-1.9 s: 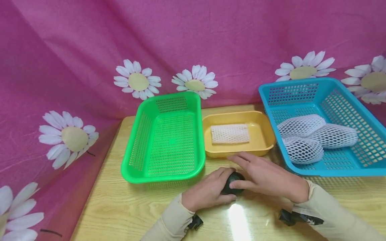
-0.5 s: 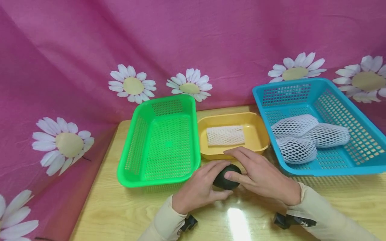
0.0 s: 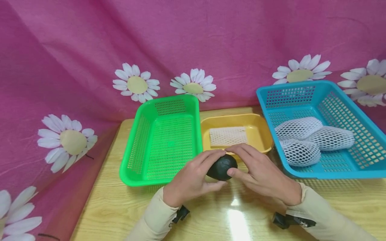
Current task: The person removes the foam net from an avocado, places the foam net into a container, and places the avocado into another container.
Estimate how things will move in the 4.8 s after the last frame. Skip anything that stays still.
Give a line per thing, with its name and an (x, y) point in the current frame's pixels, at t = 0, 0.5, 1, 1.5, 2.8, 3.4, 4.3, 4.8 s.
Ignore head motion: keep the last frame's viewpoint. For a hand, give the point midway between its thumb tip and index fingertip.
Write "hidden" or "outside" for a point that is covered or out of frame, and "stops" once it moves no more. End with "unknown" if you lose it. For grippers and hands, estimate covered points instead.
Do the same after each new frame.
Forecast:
dark green avocado: (221, 167) (207, 161) (186, 159) (165, 157) (153, 167) (149, 168) stops
left hand: (226, 165) (213, 160) (195, 159) (175, 155) (163, 166) (160, 166) (165, 153) (177, 152)
right hand: (226, 159) (219, 156) (209, 154) (199, 154) (185, 158) (191, 154) (215, 142) (234, 138)

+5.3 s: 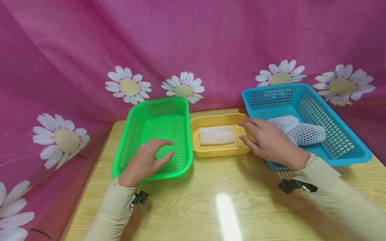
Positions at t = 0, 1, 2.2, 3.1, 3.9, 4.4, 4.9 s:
left hand: (177, 148) (202, 147) (238, 149) (250, 150) stops
right hand: (240, 130) (264, 137) (267, 150) (270, 151) (272, 151) (275, 146) (276, 142)

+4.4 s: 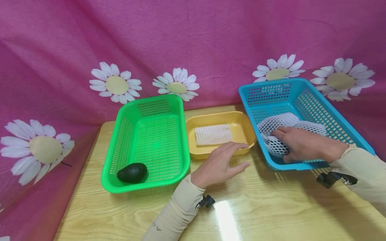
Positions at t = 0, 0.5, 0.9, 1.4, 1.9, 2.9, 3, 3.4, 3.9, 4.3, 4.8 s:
dark green avocado: (280, 145) (283, 142) (281, 138) (279, 138) (269, 142) (246, 156) (243, 158) (235, 167) (234, 175) (233, 179) (230, 179)
white foam net: (277, 145) (280, 141) (279, 138) (276, 137) (266, 142) (244, 155) (241, 157) (233, 166) (233, 175) (232, 179) (232, 179)
left hand: (249, 154) (248, 153) (248, 153) (245, 152) (239, 152) (226, 161) (224, 162) (220, 169) (225, 174) stops
right hand: (274, 145) (276, 142) (276, 138) (272, 137) (263, 142) (243, 154) (241, 156) (233, 165) (233, 172) (232, 178) (229, 176)

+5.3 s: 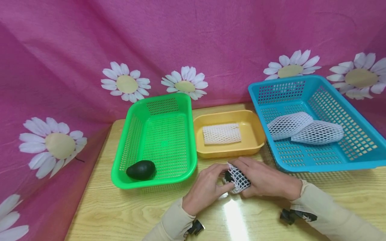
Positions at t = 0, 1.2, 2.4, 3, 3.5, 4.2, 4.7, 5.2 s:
dark green avocado: (237, 179) (234, 178) (231, 177) (231, 178) (230, 178) stops
right hand: (236, 175) (234, 175) (243, 174) (240, 174) (238, 173) (239, 167) (242, 167) (237, 172)

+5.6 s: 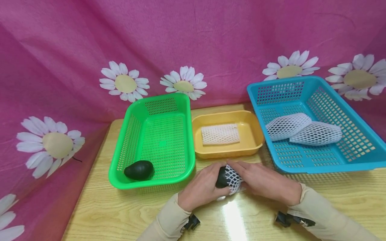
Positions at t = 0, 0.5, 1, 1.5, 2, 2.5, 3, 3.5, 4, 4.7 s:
white foam net: (234, 179) (235, 177) (237, 177) (239, 176) (238, 174) (243, 168) (231, 153) (229, 139) (225, 125) (216, 124)
right hand: (233, 168) (238, 170) (241, 173) (241, 171) (241, 166) (242, 158) (236, 148) (232, 136) (227, 123) (217, 119)

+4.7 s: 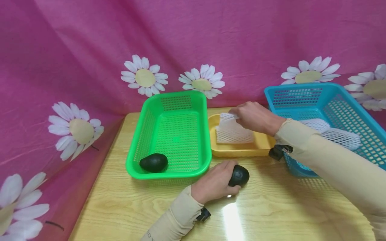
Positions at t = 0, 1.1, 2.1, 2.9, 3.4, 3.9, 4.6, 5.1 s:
white foam net: (233, 123) (231, 128) (230, 135) (229, 136) (232, 134) (237, 135) stops
right hand: (234, 118) (232, 125) (231, 143) (234, 142) (232, 137) (236, 133) (239, 137) (239, 142)

